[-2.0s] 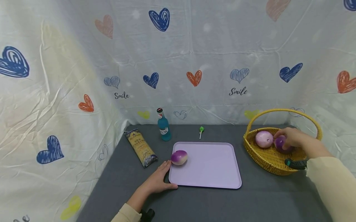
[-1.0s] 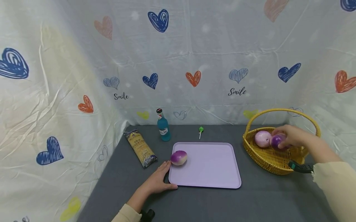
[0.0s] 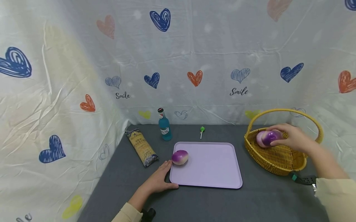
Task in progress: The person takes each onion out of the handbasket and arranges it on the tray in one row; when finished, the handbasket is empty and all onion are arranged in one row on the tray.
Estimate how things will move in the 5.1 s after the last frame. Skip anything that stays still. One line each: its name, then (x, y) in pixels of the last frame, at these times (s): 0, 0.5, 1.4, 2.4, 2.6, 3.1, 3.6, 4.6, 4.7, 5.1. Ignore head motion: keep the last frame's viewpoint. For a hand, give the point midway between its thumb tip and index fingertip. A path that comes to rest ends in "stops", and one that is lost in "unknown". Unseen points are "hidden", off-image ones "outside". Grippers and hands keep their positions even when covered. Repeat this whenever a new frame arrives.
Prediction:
dark purple onion: (271, 138) (267, 139) (252, 142) (238, 145) (236, 145) (230, 145) (223, 145) (212, 149) (212, 150) (208, 152)
right hand: (268, 137) (264, 139) (251, 142) (237, 145) (235, 145) (229, 145) (222, 144) (210, 147) (209, 147) (205, 148)

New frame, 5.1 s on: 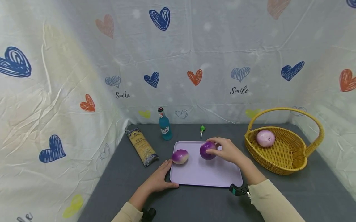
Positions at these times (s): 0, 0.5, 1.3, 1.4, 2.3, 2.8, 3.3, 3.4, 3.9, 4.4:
dark purple onion: (209, 151) (204, 155) (202, 157) stops
right hand: (205, 147) (201, 151) (198, 152) (198, 152) (201, 148) (208, 145) (217, 144) (219, 144) (228, 144) (238, 143)

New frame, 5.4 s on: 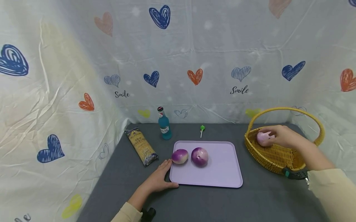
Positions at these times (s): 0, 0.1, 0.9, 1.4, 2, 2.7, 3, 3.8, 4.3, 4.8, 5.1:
right hand: (260, 137) (261, 136) (267, 136) (268, 135) (267, 135) (264, 136) (264, 136) (265, 134) (264, 133) (263, 134) (260, 135)

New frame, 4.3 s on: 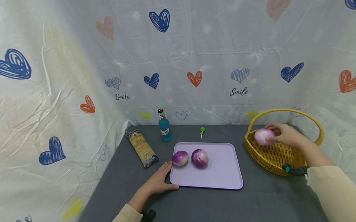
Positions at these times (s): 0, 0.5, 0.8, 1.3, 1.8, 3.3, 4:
pale pink onion: (264, 137) (263, 138) (261, 139) (256, 140) (250, 143) (228, 152) hidden
right hand: (263, 134) (262, 135) (260, 136) (255, 138) (249, 140) (226, 150) unknown

